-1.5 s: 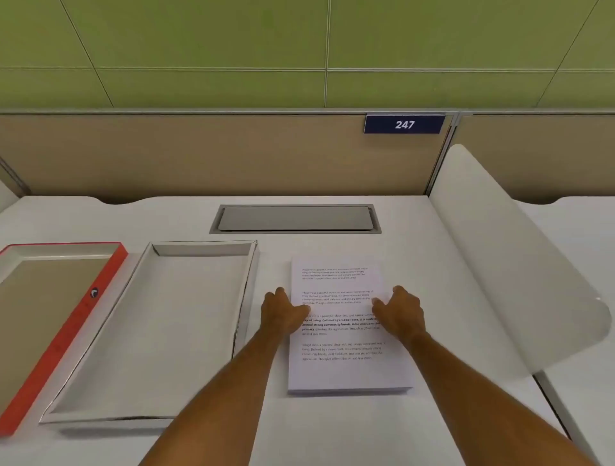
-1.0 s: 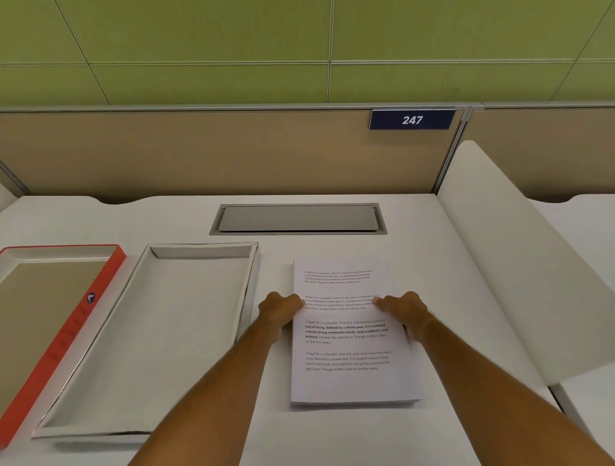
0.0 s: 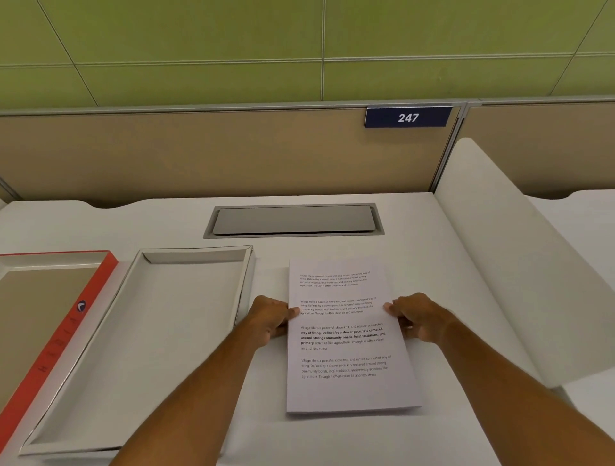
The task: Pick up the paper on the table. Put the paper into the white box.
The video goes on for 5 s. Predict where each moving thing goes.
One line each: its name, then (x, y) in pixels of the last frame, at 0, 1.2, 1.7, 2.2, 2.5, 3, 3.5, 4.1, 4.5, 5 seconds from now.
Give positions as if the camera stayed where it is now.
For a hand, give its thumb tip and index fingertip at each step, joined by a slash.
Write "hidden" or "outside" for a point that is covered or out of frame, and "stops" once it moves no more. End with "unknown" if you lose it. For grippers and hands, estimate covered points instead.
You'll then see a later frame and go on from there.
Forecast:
stack of printed paper: (347, 331) (346, 276) (346, 276) (345, 275) (345, 274) (342, 269) (284, 279) (177, 316) (178, 328) (178, 335)
left hand: (300, 315)/(295, 314) (302, 262)/(286, 240) (288, 257)/(284, 244) (288, 261)/(283, 248) (289, 268)/(282, 256) (277, 257)/(271, 248) (207, 258)/(203, 252) (114, 289)/(106, 290) (126, 300)/(117, 300) (131, 301)/(124, 297)
right hand: (387, 311)/(388, 312) (395, 245)/(390, 226) (405, 258)/(403, 248) (399, 266)/(399, 252) (401, 274)/(400, 260) (401, 256)/(397, 251) (344, 248)/(336, 246) (222, 287)/(224, 290) (211, 303)/(221, 302) (213, 300)/(210, 302)

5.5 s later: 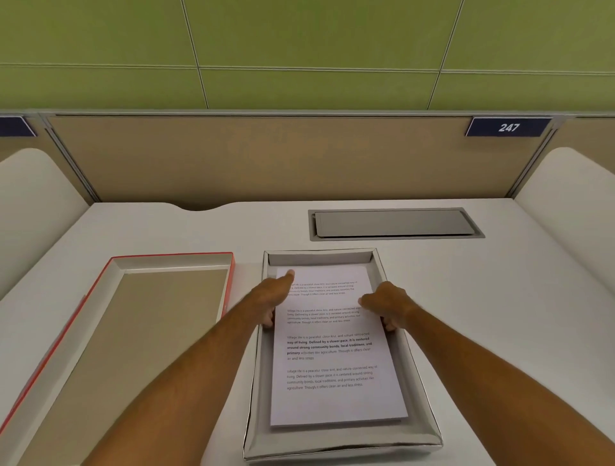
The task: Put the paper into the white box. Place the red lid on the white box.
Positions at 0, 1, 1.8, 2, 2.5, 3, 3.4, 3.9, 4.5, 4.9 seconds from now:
red box lid: (137, 344) (137, 344) (137, 344) (137, 344) (137, 344) (137, 344) (137, 344) (137, 344) (137, 344) (150, 342)
left hand: (293, 271)/(278, 287) (308, 319)/(285, 318) (294, 412)/(285, 343) (293, 411)/(283, 343) (316, 397)/(294, 340) (320, 345)/(280, 284) (310, 358)/(261, 289) (296, 401)/(243, 329) (222, 388)/(214, 351) (198, 381)/(204, 370)
right hand: (365, 299)/(372, 303) (359, 297)/(367, 309) (382, 414)/(367, 341) (380, 411)/(368, 340) (369, 405)/(370, 321) (336, 333)/(359, 268) (332, 352)/(357, 275) (309, 407)/(337, 307) (257, 392)/(304, 311) (242, 393)/(297, 313)

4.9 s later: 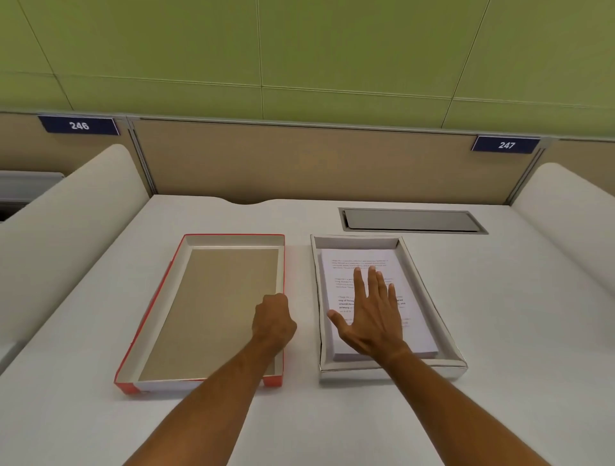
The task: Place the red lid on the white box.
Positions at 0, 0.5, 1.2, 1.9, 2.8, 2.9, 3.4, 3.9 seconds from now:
red box lid: (218, 304) (233, 270) (288, 247) (372, 285) (375, 291) (374, 294) (372, 297) (371, 301)
left hand: (278, 319)/(281, 312) (247, 219)/(244, 219) (207, 227)/(222, 227) (318, 289)/(312, 300) (326, 295)/(320, 303) (325, 296)/(320, 306) (321, 295)/(313, 299) (318, 298)/(312, 299)
right hand: (331, 309)/(357, 267) (318, 282)/(332, 260) (356, 264)/(340, 270) (438, 290)/(430, 301) (437, 294)/(432, 306) (436, 294)/(432, 307) (434, 292)/(436, 298) (434, 298)/(433, 300)

